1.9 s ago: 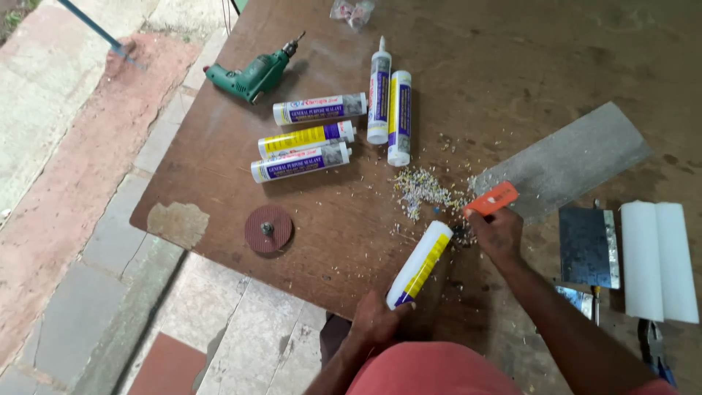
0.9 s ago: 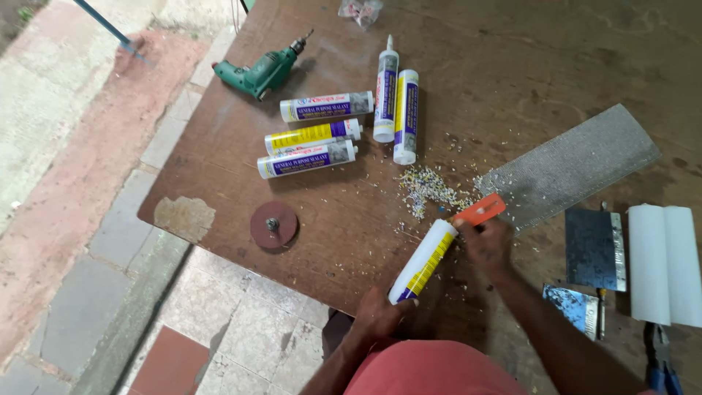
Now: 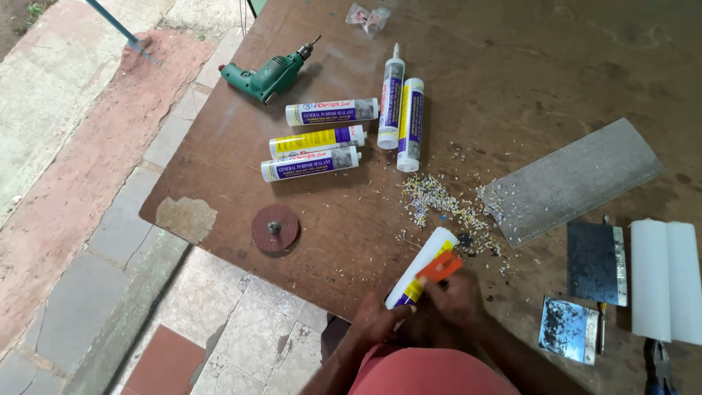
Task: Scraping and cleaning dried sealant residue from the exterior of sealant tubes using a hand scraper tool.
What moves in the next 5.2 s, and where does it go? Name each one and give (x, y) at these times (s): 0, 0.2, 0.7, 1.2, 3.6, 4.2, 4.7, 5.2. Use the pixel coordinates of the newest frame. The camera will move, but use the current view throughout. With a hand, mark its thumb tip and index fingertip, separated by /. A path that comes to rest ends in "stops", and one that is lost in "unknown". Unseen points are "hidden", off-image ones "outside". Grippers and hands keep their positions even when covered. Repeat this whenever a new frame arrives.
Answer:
orange utility knife scraper: (440, 269) (478, 209) (473, 221) (445, 247) hidden (465, 284) (458, 274) (486, 269)
partly scraped white and yellow sealant tube: (419, 273) (417, 271) (417, 268) (416, 273) (433, 257) (451, 290) (437, 280) (434, 271)
left hand: (411, 310)/(405, 285) (409, 310)/(404, 286) (408, 309)/(399, 283) (410, 310)/(399, 304) (411, 269)/(419, 241) (476, 291)/(469, 286) (427, 258)/(420, 258) unknown
right hand: (423, 281)/(421, 274) (454, 226)/(456, 223) (456, 234)/(457, 231) (438, 250)/(437, 245) unknown

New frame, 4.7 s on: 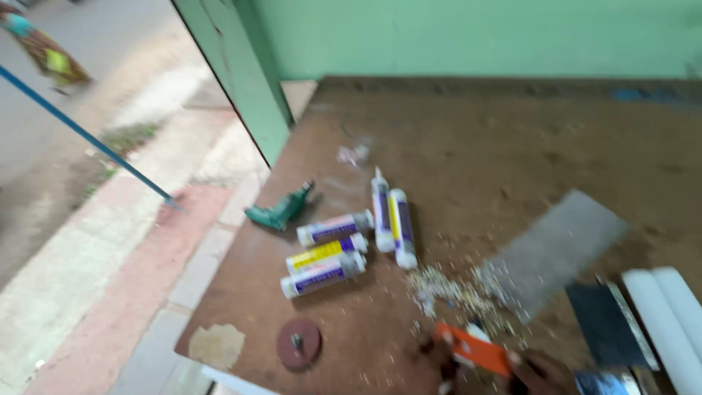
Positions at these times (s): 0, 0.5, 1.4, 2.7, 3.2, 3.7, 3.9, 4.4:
orange utility knife scraper: (475, 350) (500, 342) (558, 327) (460, 327) (483, 309) (461, 329) stops
partly scraped white and yellow sealant tube: (461, 362) (454, 352) (442, 332) stops
right hand: (509, 350)/(507, 362) (511, 320)/(504, 317) (572, 331)/(524, 308) (441, 338)/(443, 329) (460, 315)/(464, 311) (439, 337)/(441, 332) stops

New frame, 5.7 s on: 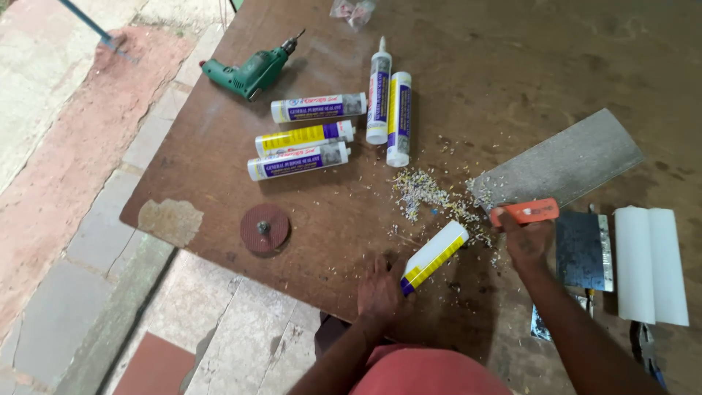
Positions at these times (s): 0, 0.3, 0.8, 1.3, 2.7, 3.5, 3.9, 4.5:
orange utility knife scraper: (526, 213) (451, 255) (510, 220) (451, 260) (476, 229) (507, 204) (442, 248) (443, 249)
right hand: (489, 214)/(490, 214) (426, 260)/(426, 254) (477, 224)/(480, 221) (433, 260)/(434, 253) (455, 231)/(455, 230) (477, 212)/(478, 214) (420, 257)/(422, 256) (422, 258)/(424, 255)

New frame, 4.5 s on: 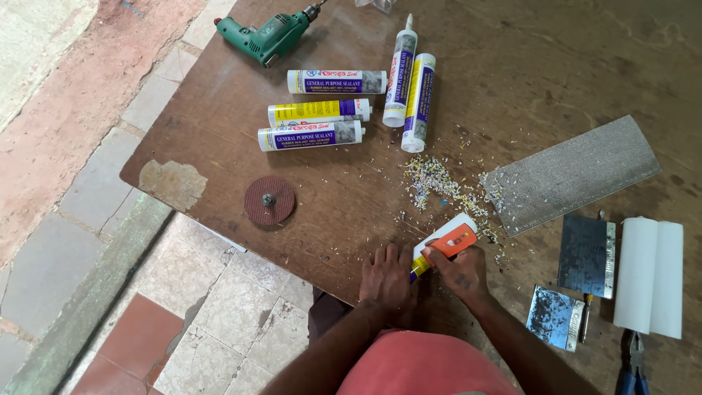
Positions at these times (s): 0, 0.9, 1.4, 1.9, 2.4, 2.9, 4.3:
orange utility knife scraper: (451, 244) (458, 248) (453, 249) (484, 229) (454, 248) (527, 204) (491, 223)
right hand: (428, 251)/(430, 248) (433, 255)/(433, 250) (430, 254)/(429, 249) (459, 233)/(465, 229) (431, 252)/(431, 247) (498, 209)/(502, 208) (466, 233)/(465, 231)

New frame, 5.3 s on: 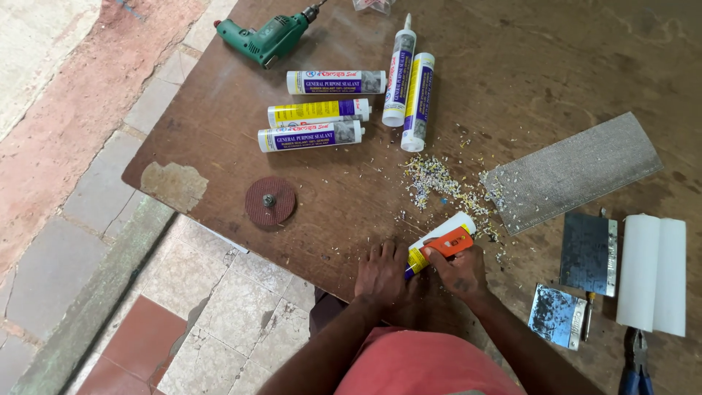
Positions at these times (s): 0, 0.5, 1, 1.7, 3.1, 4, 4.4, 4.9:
orange utility knife scraper: (449, 244) (467, 239) (447, 243) (451, 241) (458, 245) (453, 248) (470, 233) (451, 245)
right hand: (429, 249)/(428, 242) (451, 238)/(448, 237) (428, 249)/(427, 243) (432, 246)/(434, 240) (439, 248)/(441, 243) (437, 248)/(438, 243) (454, 234)/(453, 231) (438, 244)/(438, 238)

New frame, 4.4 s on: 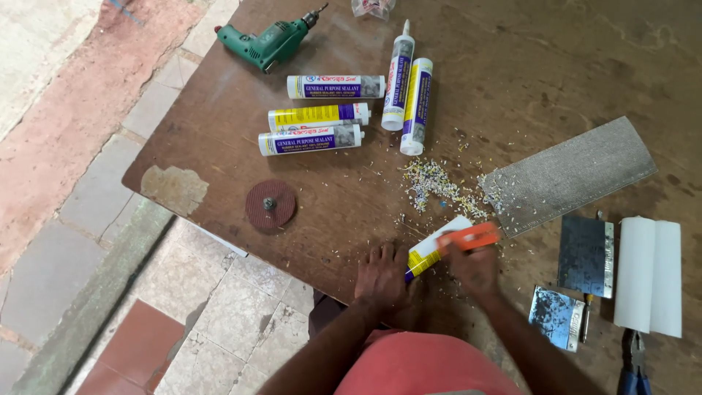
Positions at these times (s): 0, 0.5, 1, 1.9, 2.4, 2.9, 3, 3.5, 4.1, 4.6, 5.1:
orange utility knife scraper: (469, 238) (451, 249) (452, 255) (456, 259) (451, 252) (453, 252) (472, 243) (495, 231) (511, 225) stops
right hand: (454, 239)/(452, 236) (438, 248)/(438, 243) (435, 253)/(435, 249) (439, 257)/(439, 253) (440, 249)/(439, 245) (437, 253)/(436, 247) (451, 245)/(450, 240) (466, 239)/(467, 237) (480, 229)/(480, 226) (482, 226)/(483, 227) (484, 225)/(491, 222)

